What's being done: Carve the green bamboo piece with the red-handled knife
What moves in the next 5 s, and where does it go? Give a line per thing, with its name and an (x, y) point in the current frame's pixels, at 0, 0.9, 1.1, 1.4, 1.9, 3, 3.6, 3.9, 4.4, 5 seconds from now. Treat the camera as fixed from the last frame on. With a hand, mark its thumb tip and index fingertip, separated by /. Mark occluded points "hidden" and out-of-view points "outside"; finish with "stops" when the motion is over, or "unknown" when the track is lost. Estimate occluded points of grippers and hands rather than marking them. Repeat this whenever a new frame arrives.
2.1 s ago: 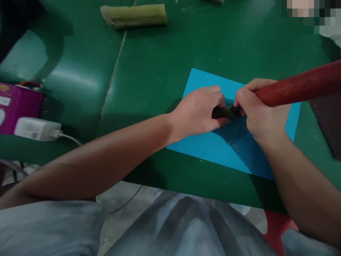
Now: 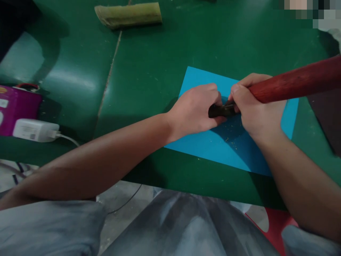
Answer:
red-handled carving knife: (280, 87) (280, 85) (280, 86) (278, 87) (280, 85) (281, 82) (289, 100) (285, 91) (282, 102) (278, 101)
right hand: (229, 87)/(234, 98) (229, 88)/(234, 100) (229, 88)/(232, 99) (229, 86)/(234, 98) (227, 87)/(232, 98) (225, 86)/(234, 99) (236, 90)/(237, 106) (236, 89)/(239, 103) (237, 93)/(238, 108) (236, 92)/(235, 106)

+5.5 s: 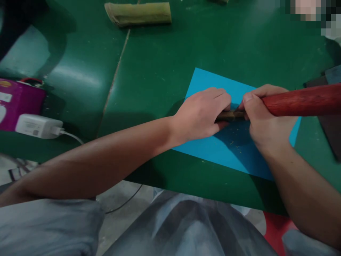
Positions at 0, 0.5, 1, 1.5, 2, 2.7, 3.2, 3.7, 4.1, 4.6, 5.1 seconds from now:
red-handled carving knife: (287, 103) (286, 104) (287, 104) (288, 100) (287, 100) (290, 98) (282, 104) (307, 106) (332, 108) (303, 115) (245, 94)
slim dark green bamboo piece: (230, 115) (230, 115) (230, 114) (229, 113) (229, 114) (229, 113) (229, 115) (232, 113) (234, 118) (245, 121) (254, 124)
left hand: (221, 119)/(222, 113) (222, 119)/(222, 113) (224, 118)/(223, 114) (222, 118)/(222, 113) (222, 119)/(222, 114) (223, 118)/(221, 113) (220, 119)/(222, 114) (221, 118)/(224, 109) (215, 115)/(231, 108) (234, 115)/(264, 97) (256, 116)/(287, 70)
right hand: (241, 93)/(243, 109) (240, 93)/(242, 108) (242, 95)/(242, 109) (244, 92)/(243, 104) (241, 94)/(242, 107) (240, 95)/(242, 108) (238, 92)/(241, 102) unknown

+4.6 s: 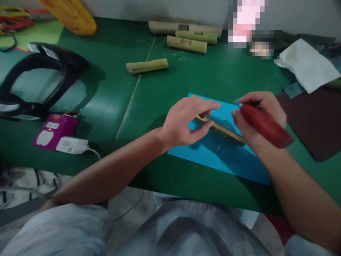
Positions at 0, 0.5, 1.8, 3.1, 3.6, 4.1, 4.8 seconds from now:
red-handled carving knife: (259, 122) (210, 112) (203, 109) (196, 112) (198, 112) (201, 128) (209, 123)
slim dark green bamboo piece: (218, 129) (221, 130) (238, 127) (293, 111) (283, 113) (239, 138) (238, 133)
left hand: (213, 126)/(226, 112) (222, 124)/(229, 98) (230, 104)/(222, 100) (214, 100)/(215, 101) (218, 101)/(217, 100) (227, 128)/(221, 117) (231, 123)/(235, 117)
right hand: (233, 111)/(238, 103) (226, 126)/(232, 101) (242, 133)/(237, 126) (281, 113)/(285, 103) (258, 120)/(270, 99) (229, 131)/(224, 125) (234, 141)/(238, 137)

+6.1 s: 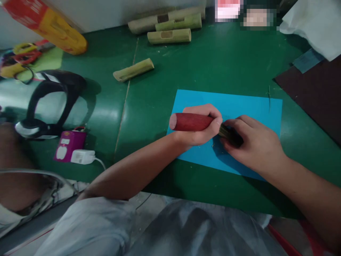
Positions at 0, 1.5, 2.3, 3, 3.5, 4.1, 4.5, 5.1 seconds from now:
red-handled carving knife: (195, 122) (200, 128) (204, 123) (203, 113) (198, 110) (201, 117) (192, 126) (194, 118)
slim dark green bamboo piece: (228, 133) (229, 132) (230, 132) (227, 131) (227, 130) (228, 131) (229, 130) (230, 126)
left hand: (226, 119)/(221, 125) (225, 124)/(217, 130) (227, 119)/(218, 128) (230, 117)/(219, 126) (228, 115)/(216, 125) (230, 115)/(221, 124) (229, 117)/(227, 122) (228, 106)/(227, 101)
right hand: (224, 137)/(223, 131) (224, 136)/(226, 133) (224, 132)/(226, 134) (224, 131)/(223, 131) (224, 131)/(224, 132) (223, 134)/(225, 131) (230, 136)/(237, 137) (232, 134)/(239, 106)

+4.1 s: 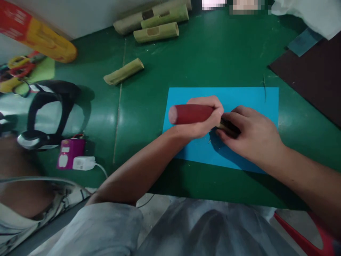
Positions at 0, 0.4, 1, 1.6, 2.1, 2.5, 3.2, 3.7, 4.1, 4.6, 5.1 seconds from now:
red-handled carving knife: (194, 114) (183, 124) (185, 115) (261, 128) (264, 110) (267, 96) (253, 84) (250, 90) (250, 92) (248, 90) (247, 90)
slim dark green bamboo piece: (224, 125) (225, 124) (224, 121) (222, 117) (217, 116) (215, 117) (216, 118) (214, 119) stops
left hand: (222, 109)/(215, 119) (219, 111)/(221, 117) (218, 100)/(218, 94) (220, 117)/(225, 87) (208, 122)/(204, 115) (213, 124)/(209, 115) (214, 124)/(212, 115) (213, 123)/(211, 117) stops
right hand: (219, 129)/(221, 126) (227, 130)/(233, 131) (227, 128)/(231, 98) (235, 126)/(236, 105) unknown

